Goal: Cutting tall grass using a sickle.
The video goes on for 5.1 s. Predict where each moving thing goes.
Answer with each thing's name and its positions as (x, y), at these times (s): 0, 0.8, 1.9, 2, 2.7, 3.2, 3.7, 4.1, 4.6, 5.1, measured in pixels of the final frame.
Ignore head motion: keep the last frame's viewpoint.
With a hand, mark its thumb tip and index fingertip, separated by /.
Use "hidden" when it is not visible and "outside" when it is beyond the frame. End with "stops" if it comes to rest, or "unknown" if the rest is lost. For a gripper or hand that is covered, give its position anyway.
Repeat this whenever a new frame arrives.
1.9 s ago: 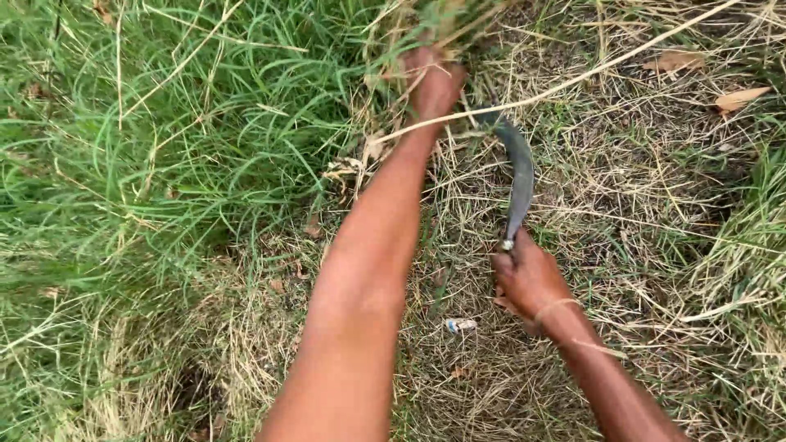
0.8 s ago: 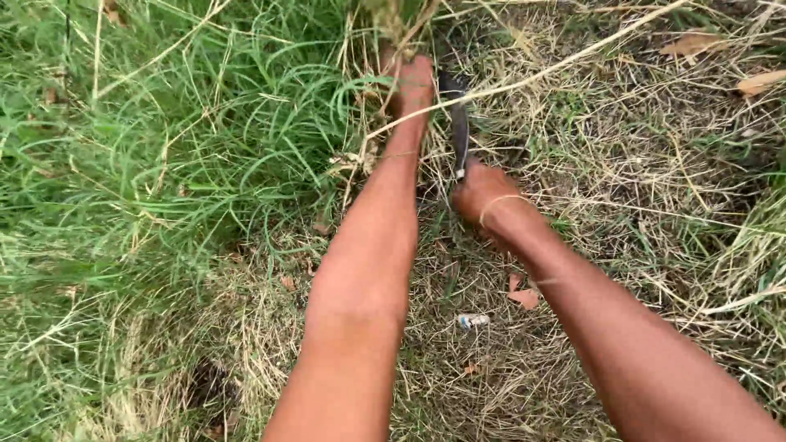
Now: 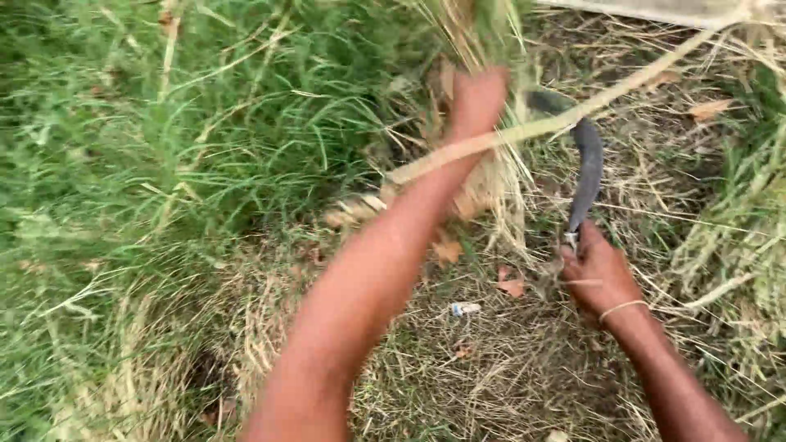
curved metal sickle: (587, 184) (534, 174) (559, 189) (557, 185) (567, 221) (516, 234) (665, 201) (578, 228) (571, 264) (654, 212)
bunch of mixed dry and green grass: (481, 43) (418, 110) (332, 94) (340, 93) (540, 157) (479, 105) (494, 94) (553, 123) (545, 86) (480, 68)
left hand: (486, 92)/(483, 86) (443, 148)/(434, 152) (357, 127)/(347, 125) (369, 136)/(362, 135) (476, 212)/(484, 153) (469, 178)/(451, 152) (490, 153)/(487, 142) (515, 178)/(498, 118) (505, 120)/(504, 122) (493, 108)/(473, 80)
right hand: (562, 245)/(564, 239) (528, 231)/(532, 215) (544, 261)/(548, 255) (546, 259)/(538, 252) (552, 274)/(553, 275) (513, 287)/(510, 289) (632, 273)/(628, 277) (561, 279)/(558, 283) (563, 323)/(564, 325) (595, 275)/(594, 278)

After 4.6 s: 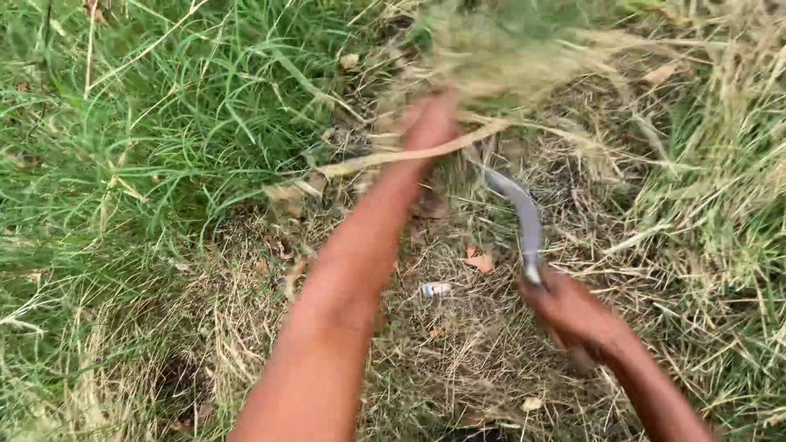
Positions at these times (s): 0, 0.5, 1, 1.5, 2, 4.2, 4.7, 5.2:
curved metal sickle: (529, 233) (600, 176) (529, 178) (546, 220) (469, 102) (764, 132) (653, 129) (559, 126)
bunch of mixed dry and green grass: (497, 61) (433, 46) (561, 69) (344, 14) (425, 30) (784, 126) hidden hidden
left hand: (461, 97)/(461, 100) (448, 85)/(427, 59) (521, 104)/(514, 43) (380, 21)/(377, 18) (441, 40)/(427, 31) (644, 230)/(597, 168) outside/(765, 205) (552, 204)/(541, 211)
right hand: (525, 290)/(526, 292) (550, 241)/(550, 244) (495, 233)/(500, 237) (512, 286)/(509, 284) (453, 153)/(453, 146) (752, 223)/(764, 208) unknown

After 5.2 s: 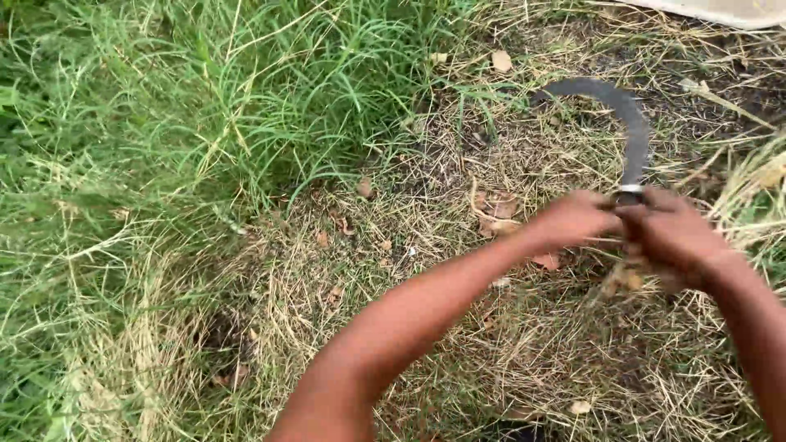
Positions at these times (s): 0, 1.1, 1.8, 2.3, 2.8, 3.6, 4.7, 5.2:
curved metal sickle: (636, 145) (513, 60) (496, 125) (513, 109) (462, 128) (530, 119) (444, 158) (423, 117)
bunch of green grass: hidden (403, 90) (401, 75) (402, 127) (389, 111) (399, 116) (336, 122) (323, 168)
left hand: (623, 217)/(607, 223) (486, 113)/(442, 123) (424, 103)/(423, 105) (413, 137)/(432, 149) (423, 118)/(385, 111) (425, 142)/(421, 145) (357, 136)/(358, 140) (360, 169)/(351, 177)
right hand: (629, 209)/(622, 212) (526, 105)/(523, 105) (509, 166)/(513, 171) (519, 166)/(517, 172) (472, 161)/(477, 160) (539, 181)/(542, 189) (461, 194)/(466, 203) (438, 166)/(441, 170)

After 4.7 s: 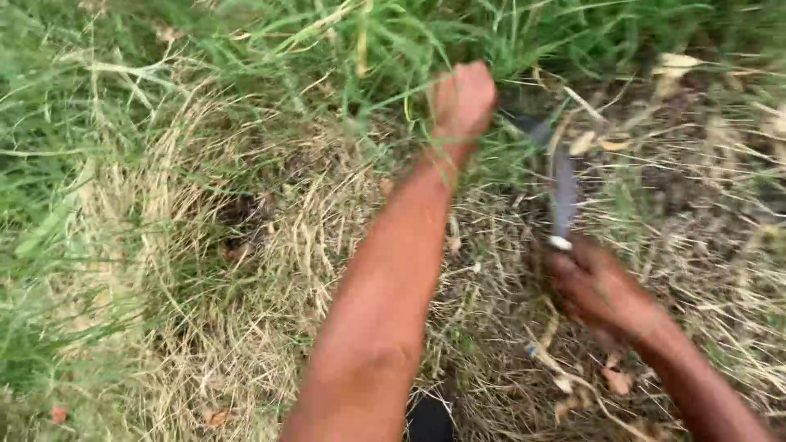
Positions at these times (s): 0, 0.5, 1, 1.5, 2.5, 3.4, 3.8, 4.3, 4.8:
curved metal sickle: (565, 196) (579, 131) (492, 157) (600, 185) (425, 125) (484, 176) (451, 138) (370, 144) (468, 170)
bunch of green grass: (464, 47) (413, 113) (428, 47) (397, 42) (338, 64) (361, 37) (349, 98) (329, 54) (380, 84)
left hand: (478, 82)/(476, 86) (456, 141)/(439, 141) (460, 79)/(454, 81) (425, 71)/(417, 79) (374, 107)/(369, 95) (394, 74)/(386, 79) (349, 136)/(345, 127) (347, 98)/(336, 98) (356, 132)/(353, 130)
right hand: (552, 257)/(549, 262) (551, 207)/(549, 208) (490, 208)/(493, 214) (582, 269)/(575, 272) (419, 193)/(419, 194) (470, 255)/(470, 255) (430, 218)/(443, 195) (377, 204)/(387, 192) (460, 245)/(457, 250)

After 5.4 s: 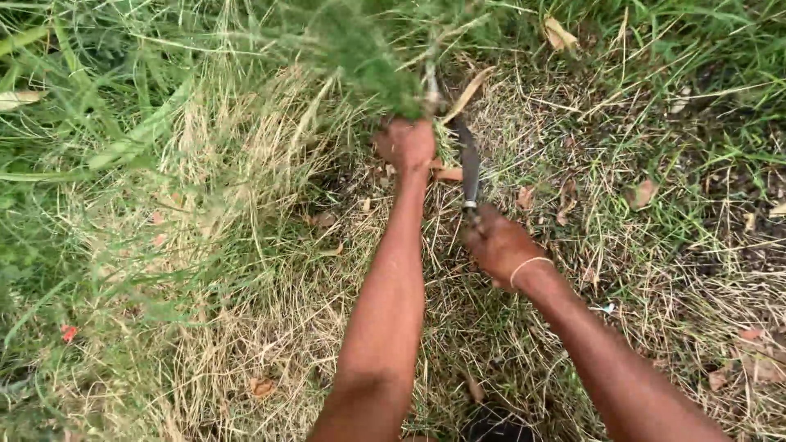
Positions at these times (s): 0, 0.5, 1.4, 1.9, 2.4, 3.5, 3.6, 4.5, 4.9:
curved metal sickle: (470, 169) (490, 207) (585, 163) (537, 125) (581, 203) (597, 222) (632, 214) (660, 160) (677, 246)
bunch of green grass: (381, 76) (425, 63) (344, 64) (479, 12) (528, 29) outside outside (636, 7) outside
left hand: (423, 107)/(422, 125) (425, 111)/(416, 106) (394, 116)/(382, 104) (503, 50)/(491, 64) (503, 75)/(502, 60) (394, 22)/(380, 3) (403, 29)/(397, 16) (657, 53)/(645, 5) (572, 20)/(575, 5)
right hand: (470, 231)/(474, 225) (486, 270)/(487, 265) (546, 235)/(545, 239) (515, 193)/(518, 191) (541, 279)/(542, 263) (568, 300)/(561, 304) (571, 294)/(569, 298) (604, 233)/(602, 230) (600, 312)/(600, 314)

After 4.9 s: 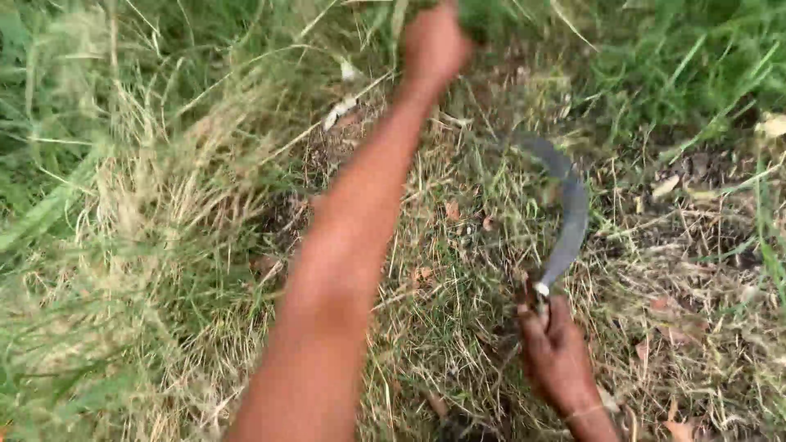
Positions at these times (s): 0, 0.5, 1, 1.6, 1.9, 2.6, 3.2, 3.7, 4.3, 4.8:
curved metal sickle: (571, 231) (536, 118) (496, 134) (543, 221) (535, 142) (457, 115) (457, 139) (485, 158) (414, 129) (445, 192)
bunch of green grass: (448, 10) (404, 45) (471, 33) (457, 39) (369, 64) (406, 39) (407, 32) (334, 59) (340, 44) (385, 35)
left hand: (458, 47)/(458, 34) (418, 71)/(418, 81) (485, 54)/(441, 9) (458, 66)/(446, 29) (389, 90)/(371, 82) (427, 63)/(381, 42) (421, 59)/(378, 24) (381, 78)/(346, 70) (365, 65)/(366, 74) (399, 65)/(377, 43)
right hand: (520, 301)/(523, 304) (478, 188)/(480, 185) (471, 193)/(471, 193) (502, 289)/(503, 290) (490, 220)/(490, 215) (445, 187)/(446, 185) (447, 219)/(454, 210) (461, 236)/(464, 235) (408, 184)/(411, 175) (442, 243)/(450, 234)

